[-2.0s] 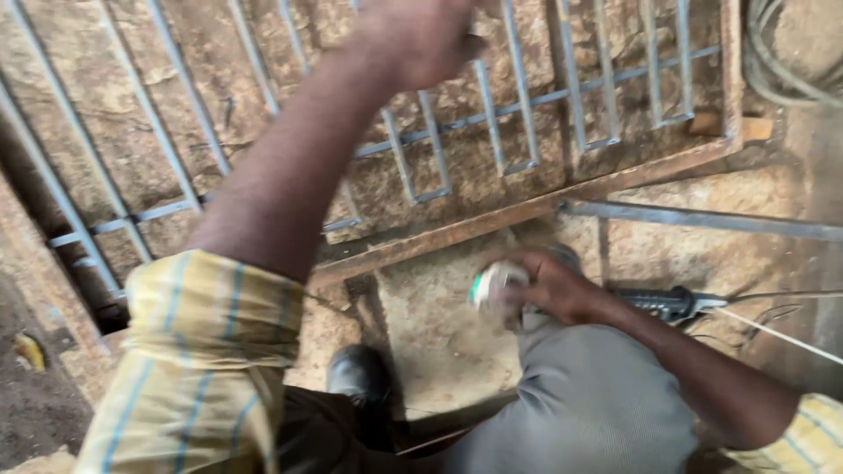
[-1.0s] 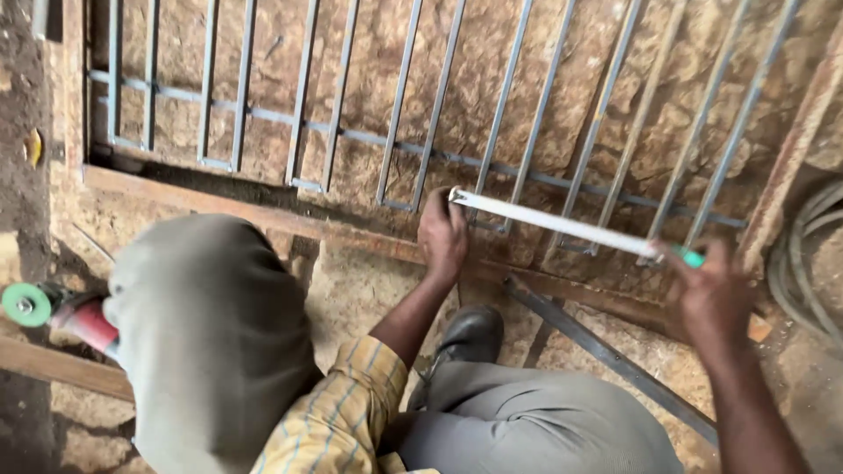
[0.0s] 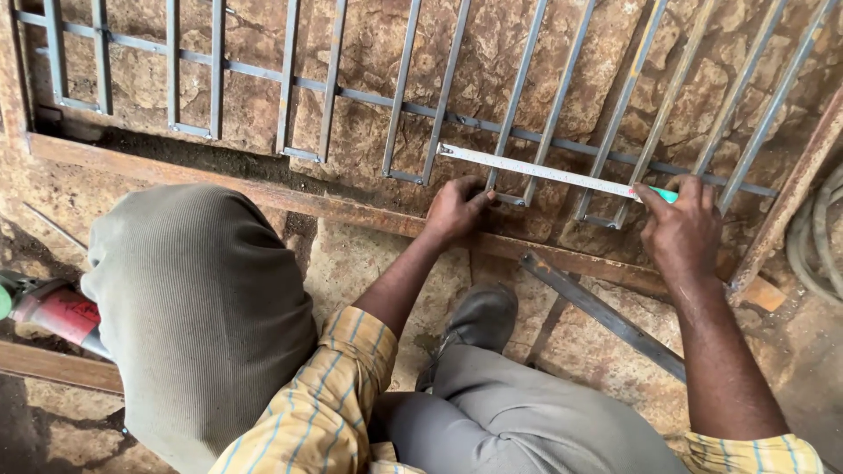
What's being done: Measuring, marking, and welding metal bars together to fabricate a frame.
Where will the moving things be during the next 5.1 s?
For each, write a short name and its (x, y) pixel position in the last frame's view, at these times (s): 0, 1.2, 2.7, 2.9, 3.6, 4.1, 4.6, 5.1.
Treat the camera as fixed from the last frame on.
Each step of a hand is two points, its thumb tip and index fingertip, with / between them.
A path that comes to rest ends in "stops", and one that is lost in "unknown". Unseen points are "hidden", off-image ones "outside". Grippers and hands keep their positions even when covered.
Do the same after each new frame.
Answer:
green and white tape measure: (661, 198) (653, 196) (749, 220) (748, 220) (742, 217) (691, 213) (519, 146) (481, 68)
long U-shaped steel bar pair: (757, 99) (757, 99) (757, 99) (757, 99) (757, 99) (757, 99) (757, 99) (741, 134)
left hand: (492, 196)/(482, 182) (491, 197)/(482, 184) (574, 215)/(567, 203) (577, 215)/(568, 201) (574, 212)/(567, 200) (626, 208)/(605, 180) (550, 127)/(539, 121) (487, 69)/(493, 72)
right hand: (660, 207)/(640, 189) (655, 215)/(632, 188) (741, 240)/(727, 217) (740, 240)/(725, 217) (731, 235)/(719, 213) (676, 221)/(678, 202) (656, 193)/(725, 205) (630, 197)/(696, 205)

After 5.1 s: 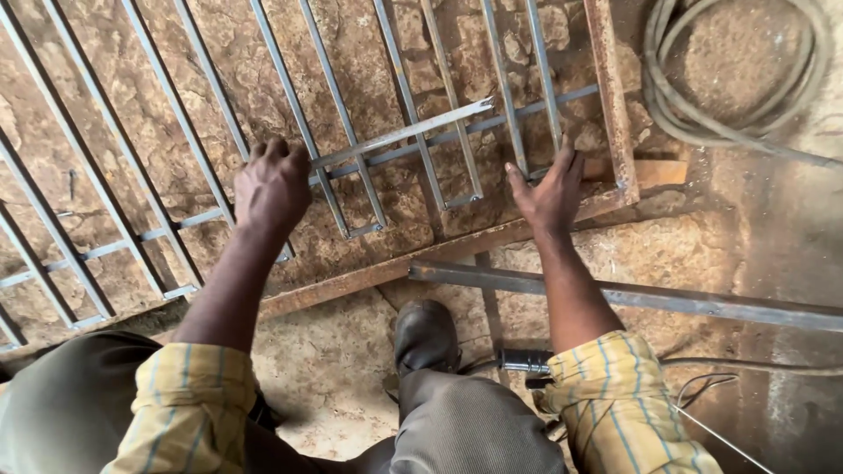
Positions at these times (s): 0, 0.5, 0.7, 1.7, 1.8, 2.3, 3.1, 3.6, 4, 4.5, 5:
green and white tape measure: (287, 171) (294, 166) (294, 163) (281, 162) (281, 162) (277, 159) (271, 161) (272, 164) (272, 162) (272, 162) (405, 67)
long U-shaped steel bar pair: (523, 72) (524, 83) (525, 84) outside outside outside outside outside outside outside outside
left hand: (290, 170)/(302, 166) (302, 159)/(305, 160) (302, 155)/(306, 157) (282, 151)/(294, 156) (281, 153)/(294, 155) (280, 153)/(292, 153) (278, 151)/(287, 151) (276, 153)/(287, 151) (276, 153)/(286, 151) (301, 155)/(271, 131) (409, 11)/(417, 22)
right hand: (509, 167)/(570, 136) (508, 170)/(570, 138) (509, 168)/(573, 140) (497, 164)/(557, 134) (496, 165)/(556, 136) (494, 164)/(550, 137) (489, 158)/(545, 132) (490, 161)/(546, 134) (490, 158)/(544, 137) (531, 143)/(567, 135) (563, 111)/(594, 83)

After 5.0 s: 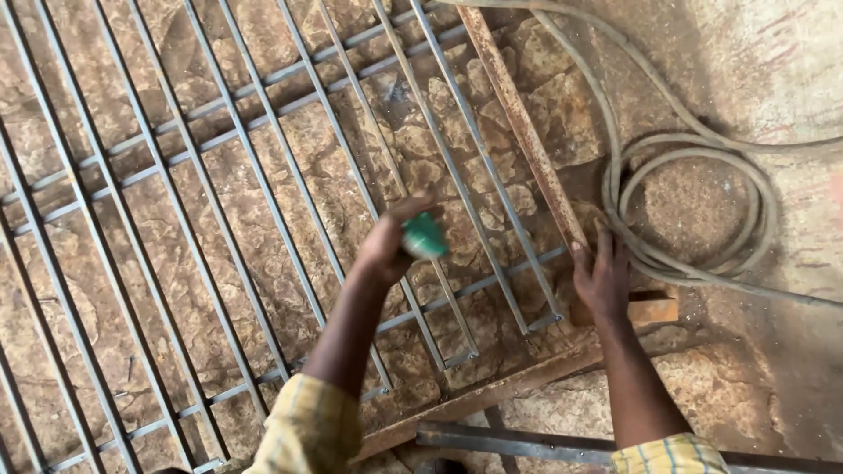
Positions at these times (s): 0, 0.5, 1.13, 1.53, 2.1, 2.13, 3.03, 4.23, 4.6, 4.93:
green and white tape measure: (423, 237) (468, 236) (468, 236) (468, 236) (468, 236) (468, 236) (468, 236) (415, 399) (404, 408) (346, 357)
long grey coiled cable: (694, 204) (694, 204) (694, 204) (677, 105) (720, 215) stops
left hand: (421, 201)/(432, 204) (370, 160)/(355, 129) (365, 170)/(349, 152) (361, 172)/(355, 146) (362, 174)/(357, 148) (361, 176)/(358, 149) (466, 275)/(457, 213) (428, 400)/(412, 350) (438, 426)/(427, 368) (370, 360)/(365, 348)
right hand: (579, 249)/(604, 223) (575, 252)/(599, 224) (584, 159)/(619, 141) (526, 18)/outside (637, 26)/outside (637, 26)/outside (511, 333)/(559, 278) (459, 362)/(454, 369) (527, 329)/(512, 335) (590, 310)/(607, 285)

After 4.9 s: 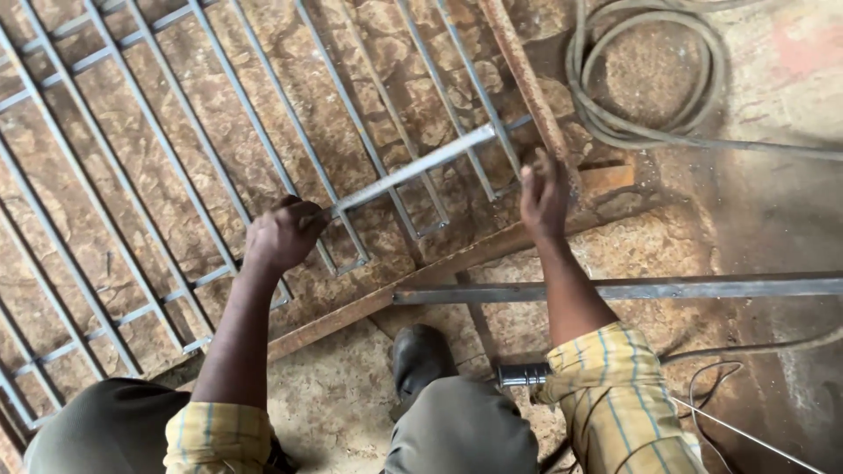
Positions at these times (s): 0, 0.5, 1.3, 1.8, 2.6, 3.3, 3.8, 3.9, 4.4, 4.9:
green and white tape measure: (306, 220) (336, 194) (347, 186) (346, 187) (280, 230) (285, 221) (289, 221) (290, 222) (260, 224) (212, 247)
left hand: (329, 220)/(323, 213) (357, 194)/(348, 193) (363, 182)/(355, 182) (363, 182)/(354, 181) (298, 227)/(292, 220) (300, 220)/(295, 218) (303, 220)/(298, 216) (303, 219)/(299, 217) (269, 225)/(272, 221) (229, 246)/(223, 241)
right hand: (528, 167)/(543, 147) (471, 213)/(519, 158) (477, 209)/(525, 161) (479, 208)/(526, 160) (474, 206)/(523, 153) (402, 242)/(446, 195) (401, 239)/(443, 196) (401, 239)/(444, 196) (402, 241)/(442, 191) (367, 259)/(371, 250)

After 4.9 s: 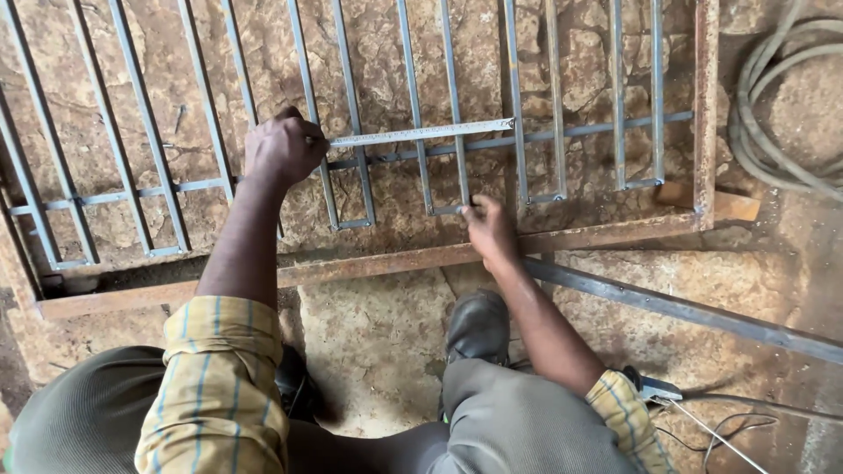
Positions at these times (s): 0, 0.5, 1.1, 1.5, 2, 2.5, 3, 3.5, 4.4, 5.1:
green and white tape measure: (306, 144) (313, 148) (230, 171) (236, 175) (229, 172) (235, 175) (233, 175) (231, 174) (501, 166) (439, 133)
left hand: (328, 149)/(319, 141) (331, 148)/(324, 146) (252, 172)/(247, 168) (258, 176)/(254, 170) (247, 172)/(247, 167) (252, 175)/(250, 171) (250, 177)/(248, 171) (244, 175)/(244, 169) (473, 221)/(474, 214) (460, 282)/(456, 279)
right hand: (461, 209)/(464, 201) (469, 209)/(471, 200) (474, 208)/(476, 200) (483, 209)/(491, 197) (485, 209)/(491, 199) (488, 210)/(494, 201) (489, 210)/(492, 201) (489, 211)/(490, 203) (499, 180)/(482, 173) (470, 148)/(442, 157)

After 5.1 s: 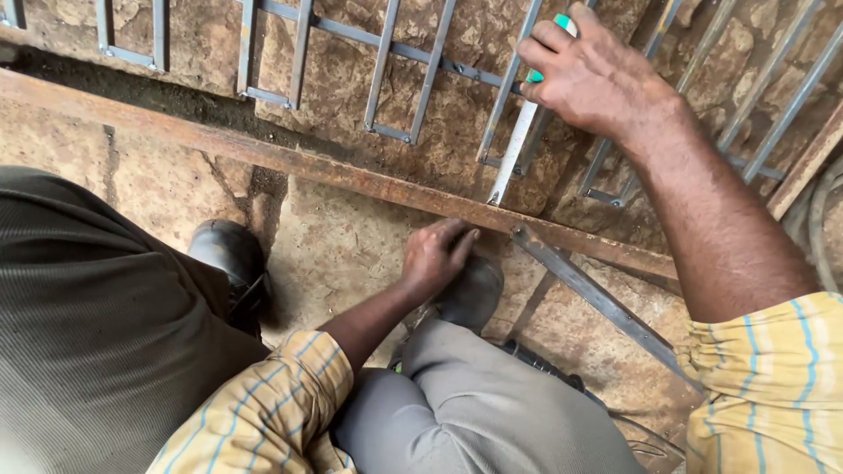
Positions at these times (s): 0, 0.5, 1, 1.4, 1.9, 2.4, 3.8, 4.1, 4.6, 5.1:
green and white tape measure: (548, 55) (548, 47) (550, 48) (545, 42) (545, 43) (618, 51) (655, 104) (653, 106) (752, 129) (751, 144)
left hand: (474, 234)/(467, 228) (464, 107)/(461, 78) (507, 82)/(500, 68) (499, 80)/(495, 66) (499, 84)/(493, 67) (492, 85)/(486, 62) (604, 111)/(593, 101) (606, 110)/(589, 101) (569, 139)/(551, 82) (546, 153)/(554, 117)
right hand: (573, 95)/(531, 87) (563, 86)/(533, 88) (566, 93)/(535, 96) (554, 88)/(533, 91) (561, 92)/(536, 94) (585, 79)/(589, 66) (692, 136)/(684, 133) (686, 141)/(680, 138) (764, 149)/(746, 136) (787, 178)/(766, 167)

